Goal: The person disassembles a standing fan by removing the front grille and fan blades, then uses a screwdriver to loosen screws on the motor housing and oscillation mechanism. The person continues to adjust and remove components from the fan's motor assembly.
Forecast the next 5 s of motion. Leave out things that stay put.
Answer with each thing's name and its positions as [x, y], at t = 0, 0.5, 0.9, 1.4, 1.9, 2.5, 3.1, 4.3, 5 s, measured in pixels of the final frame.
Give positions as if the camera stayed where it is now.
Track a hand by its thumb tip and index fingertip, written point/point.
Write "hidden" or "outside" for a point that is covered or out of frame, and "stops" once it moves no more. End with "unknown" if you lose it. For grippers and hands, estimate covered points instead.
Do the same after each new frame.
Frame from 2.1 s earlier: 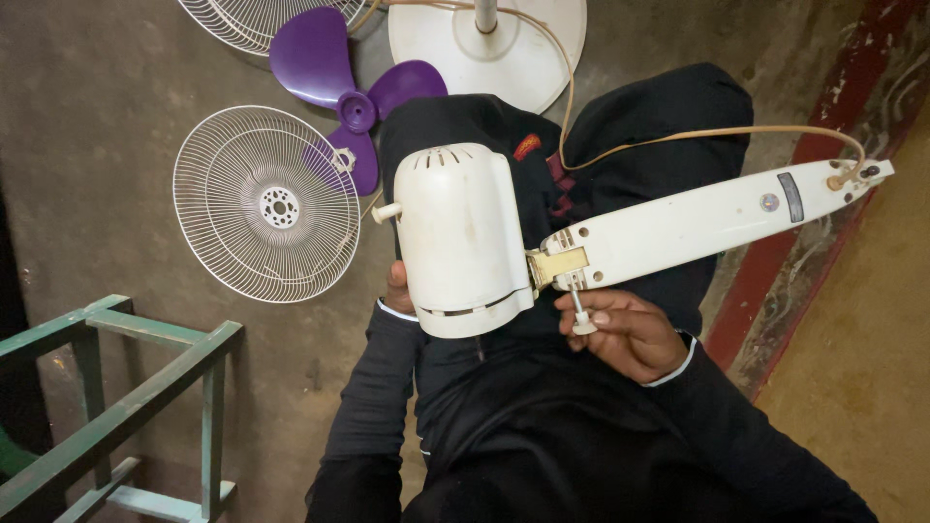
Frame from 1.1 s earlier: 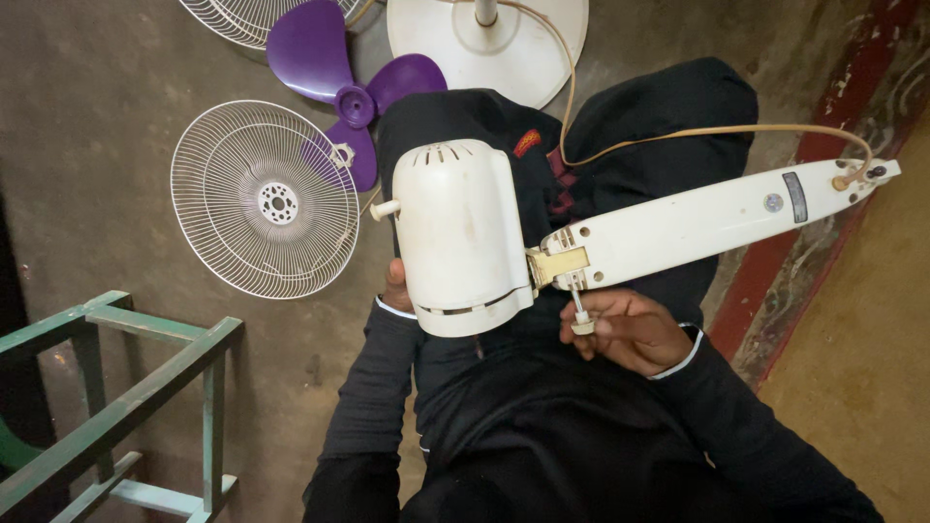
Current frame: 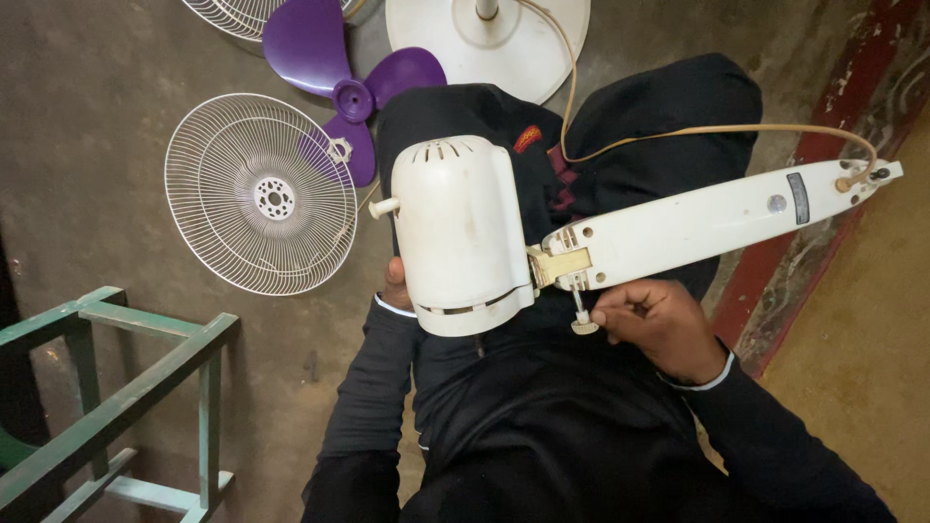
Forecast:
right hand: [599, 315]/[595, 320] [658, 316]/[648, 324] [904, 286]/[887, 295] [881, 254]/[873, 251] [659, 330]/[640, 331] [593, 322]/[573, 316] [593, 314]/[571, 305] [581, 326]/[572, 307] [601, 322]/[578, 302]

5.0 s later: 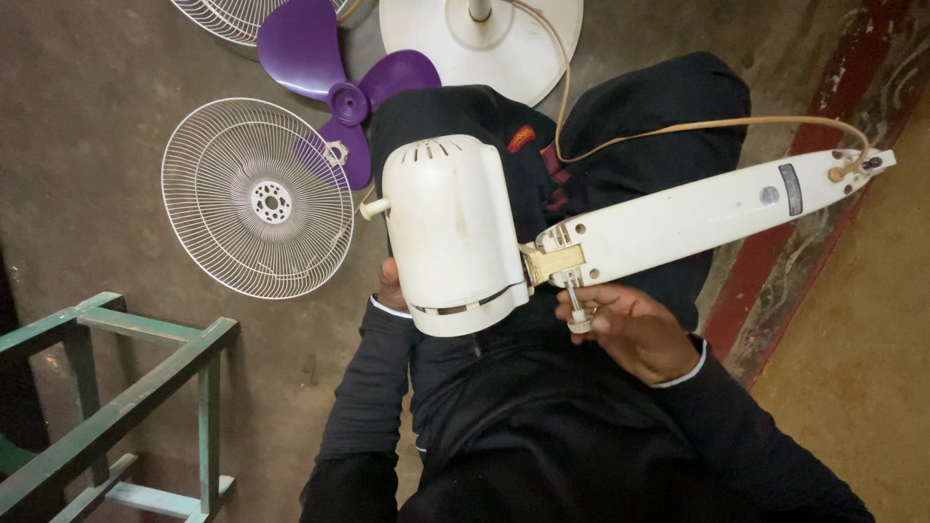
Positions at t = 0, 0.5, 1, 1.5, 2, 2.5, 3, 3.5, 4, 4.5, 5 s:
right hand: [595, 323]/[571, 304] [590, 315]/[572, 304] [592, 322]/[561, 309] [597, 317]/[569, 306] [597, 324]/[571, 305] [593, 330]/[565, 312] [592, 320]/[563, 313] [588, 313]/[561, 307] [590, 330]/[557, 309] [586, 328]/[558, 309] [571, 349]/[566, 312]

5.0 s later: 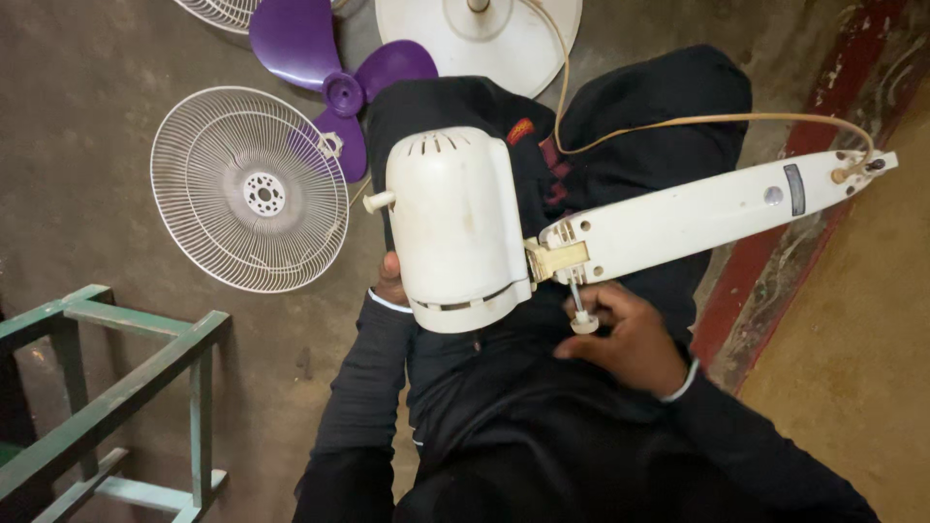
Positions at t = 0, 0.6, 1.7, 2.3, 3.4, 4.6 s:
white fan motor housing with long neck: [564, 254] [567, 263] [573, 253] [578, 244] [575, 239] [571, 235]
metal bolt with white knob: [583, 315] [580, 315] [597, 296] stops
right hand: [571, 345]/[565, 308] [557, 345]/[575, 311] [627, 272]/[624, 198] [638, 254]/[624, 179] [584, 304]/[603, 284] [600, 300]/[580, 291]

